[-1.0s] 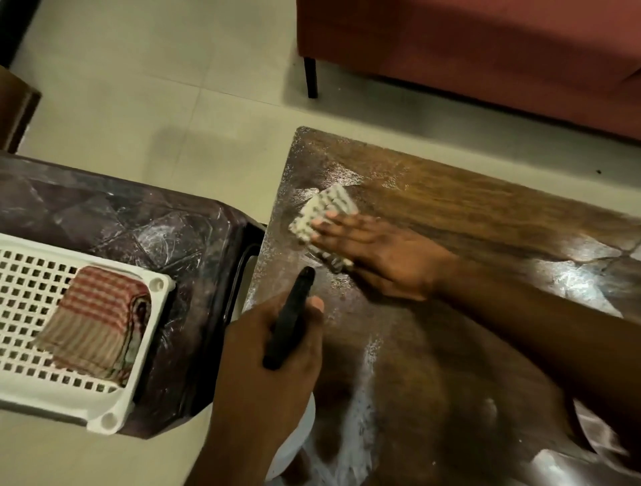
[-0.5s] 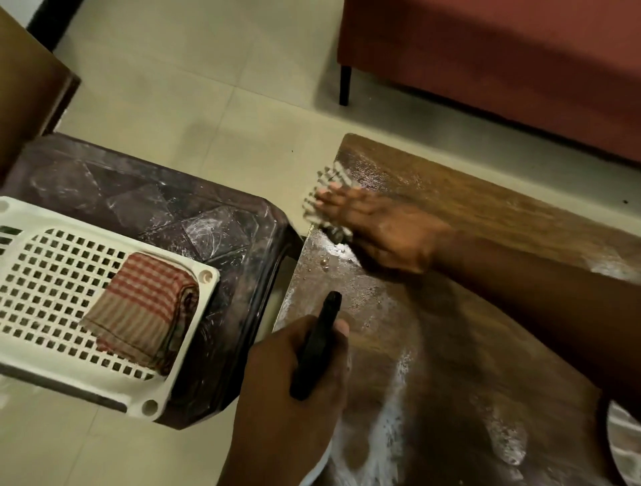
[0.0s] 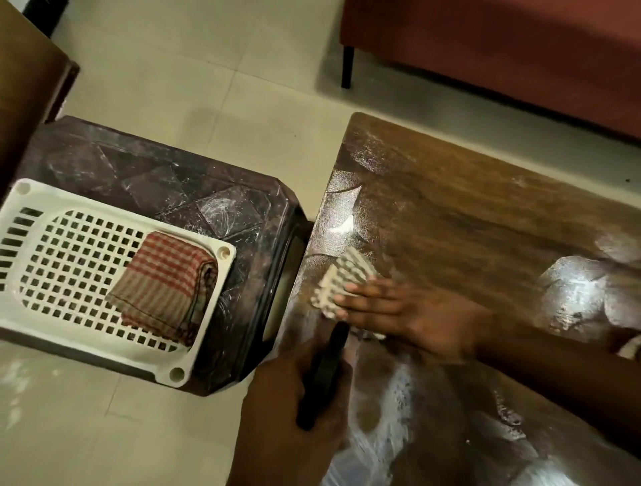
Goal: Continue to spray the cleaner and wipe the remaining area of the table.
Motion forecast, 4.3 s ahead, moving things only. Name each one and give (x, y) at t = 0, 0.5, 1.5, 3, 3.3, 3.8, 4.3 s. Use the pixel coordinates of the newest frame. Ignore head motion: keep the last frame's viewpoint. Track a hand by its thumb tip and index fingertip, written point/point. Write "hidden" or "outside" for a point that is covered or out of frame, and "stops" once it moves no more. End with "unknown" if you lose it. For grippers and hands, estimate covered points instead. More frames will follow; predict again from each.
white spray bottle with black nozzle: (319, 389) (326, 444) outside outside outside outside outside
green and white checkered cloth: (347, 288) (351, 328) (380, 314) outside (312, 480) outside (393, 416)
left hand: (346, 376)/(341, 355) (373, 420)/(358, 453) outside outside outside outside outside
right hand: (381, 323)/(342, 297) (357, 404)/(335, 363) (380, 354)/(365, 303) outside/(447, 472) outside outside (390, 462)/(397, 405)

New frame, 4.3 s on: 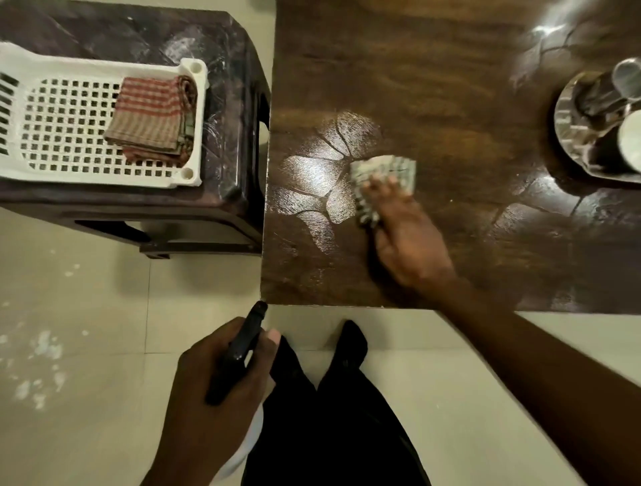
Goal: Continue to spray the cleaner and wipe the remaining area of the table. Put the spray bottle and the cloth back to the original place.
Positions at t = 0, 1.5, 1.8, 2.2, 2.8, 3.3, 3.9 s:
white spray bottle with black nozzle: (232, 368) hidden hidden hidden outside outside outside
green and white checkered cloth: (383, 183) (385, 409) (34, 331) outside (44, 48) (123, 106) (89, 67)
right hand: (390, 221)/(385, 179) (402, 347)/(370, 336) outside/(66, 259) outside (27, 19)/(48, 29) (119, 84)/(140, 79) (110, 56)/(139, 42)

